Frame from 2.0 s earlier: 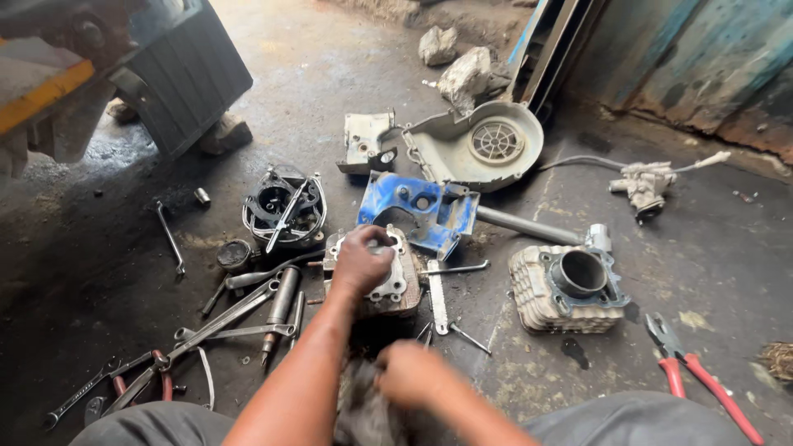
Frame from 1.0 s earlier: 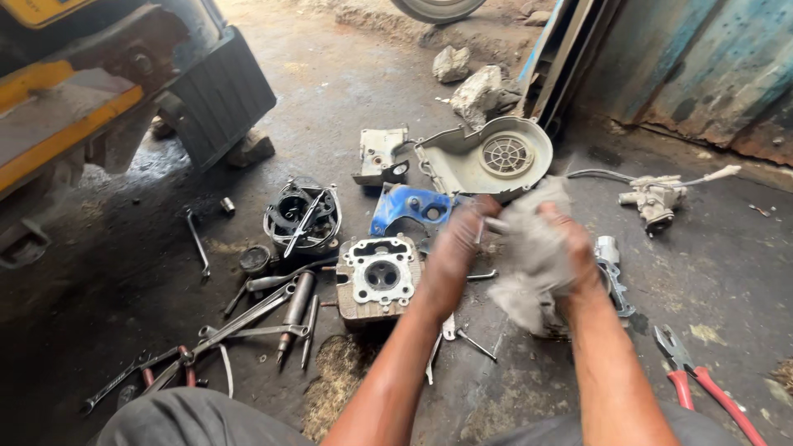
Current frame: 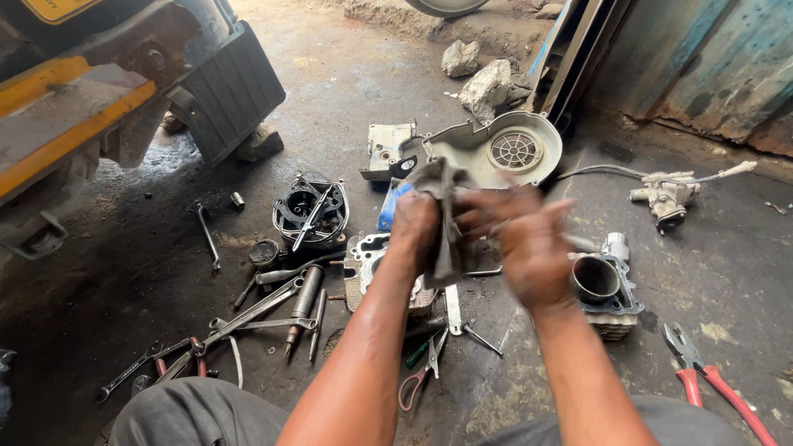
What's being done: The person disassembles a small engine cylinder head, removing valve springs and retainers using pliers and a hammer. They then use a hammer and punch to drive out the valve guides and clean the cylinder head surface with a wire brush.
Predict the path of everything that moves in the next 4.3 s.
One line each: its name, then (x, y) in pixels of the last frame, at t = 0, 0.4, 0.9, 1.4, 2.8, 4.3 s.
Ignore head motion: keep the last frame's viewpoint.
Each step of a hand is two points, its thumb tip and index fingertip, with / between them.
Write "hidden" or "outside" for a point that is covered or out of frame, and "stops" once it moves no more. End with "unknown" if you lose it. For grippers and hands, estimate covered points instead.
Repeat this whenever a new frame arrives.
grey cloth rag: (442, 223) (504, 241) (511, 260) (483, 258) (323, 302) hidden
red-handled combination pliers: (698, 375) (698, 375) (698, 375) (698, 375) (678, 362) (424, 296)
left hand: (448, 193)/(451, 202) (502, 208)/(471, 204) (490, 230)/(463, 207) (471, 238)/(461, 213) (366, 276)/(337, 242) (352, 282)/(349, 255)
right hand: (570, 203)/(495, 182) (599, 216)/(510, 182) (510, 212)/(506, 191) (436, 296)/(431, 258) (647, 341)/(650, 333) (443, 324)/(422, 295)

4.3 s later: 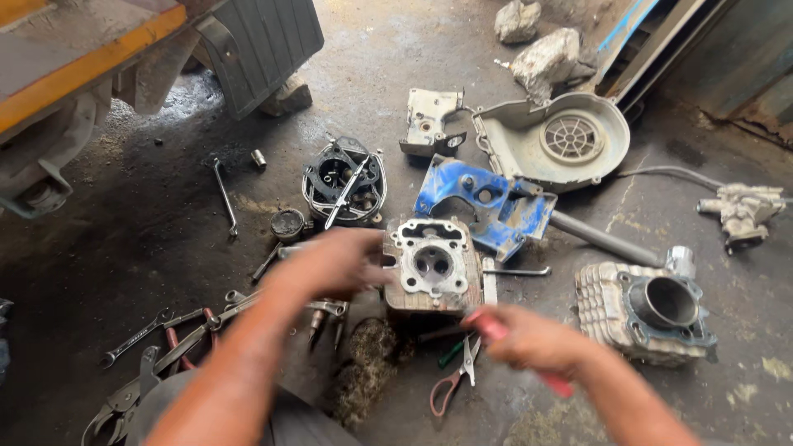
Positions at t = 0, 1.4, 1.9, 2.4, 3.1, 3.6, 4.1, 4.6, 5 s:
red-handled combination pliers: (496, 332) (555, 271) (496, 212) (462, 196) (456, 206) (450, 231) (443, 214) (456, 198) (452, 206)
small green-handled screwdriver: (451, 354) (393, 210) (409, 211) (430, 221) (426, 219) (425, 223) (407, 211) stops
left hand: (397, 294)/(393, 259) (406, 211)/(401, 194) (413, 217)/(417, 209) (417, 234)/(429, 209) (418, 228)/(427, 209) (412, 234)/(424, 215) (414, 219)/(416, 210) stops
right hand: (501, 356)/(471, 313) (542, 279)/(523, 257) (492, 237)/(485, 194) (463, 236)/(454, 165) (464, 236)/(449, 171) (460, 264)/(438, 201) (450, 239)/(436, 188) (459, 226)/(449, 169) (456, 230)/(443, 180)

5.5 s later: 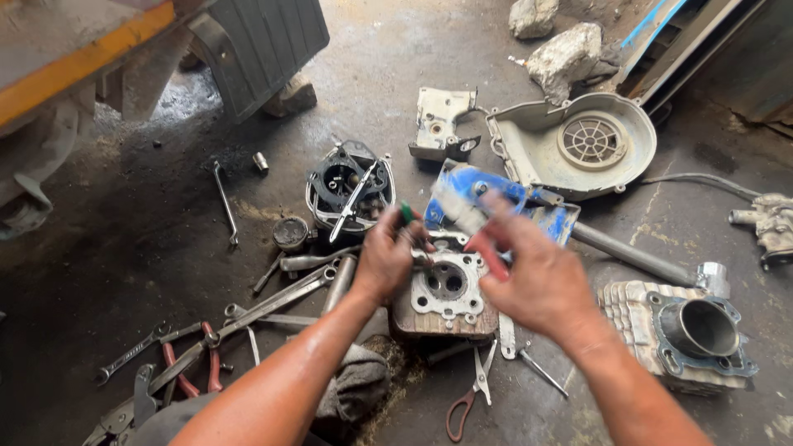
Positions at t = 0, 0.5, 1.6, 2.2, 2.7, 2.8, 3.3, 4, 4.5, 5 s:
red-handled combination pliers: (482, 245) (560, 318) (512, 355) stops
small green-handled screwdriver: (408, 219) (424, 238) (421, 242) stops
flat steel scraper blade: (506, 331) (506, 331) (499, 314) (440, 265) (389, 281) (388, 270) (380, 273) (365, 280) stops
left hand: (420, 226)/(423, 221) (433, 252)/(419, 239) (424, 256)/(410, 236) (427, 250)/(413, 238) (439, 256)/(419, 247) stops
right hand: (489, 272)/(482, 200) (554, 324)/(557, 295) (498, 302)/(522, 302) (506, 274)/(501, 261) (483, 293)/(476, 278) (476, 284)/(473, 272) (466, 282)/(472, 278) (469, 289)/(471, 279) (463, 293)/(465, 288) (473, 288)/(474, 284)

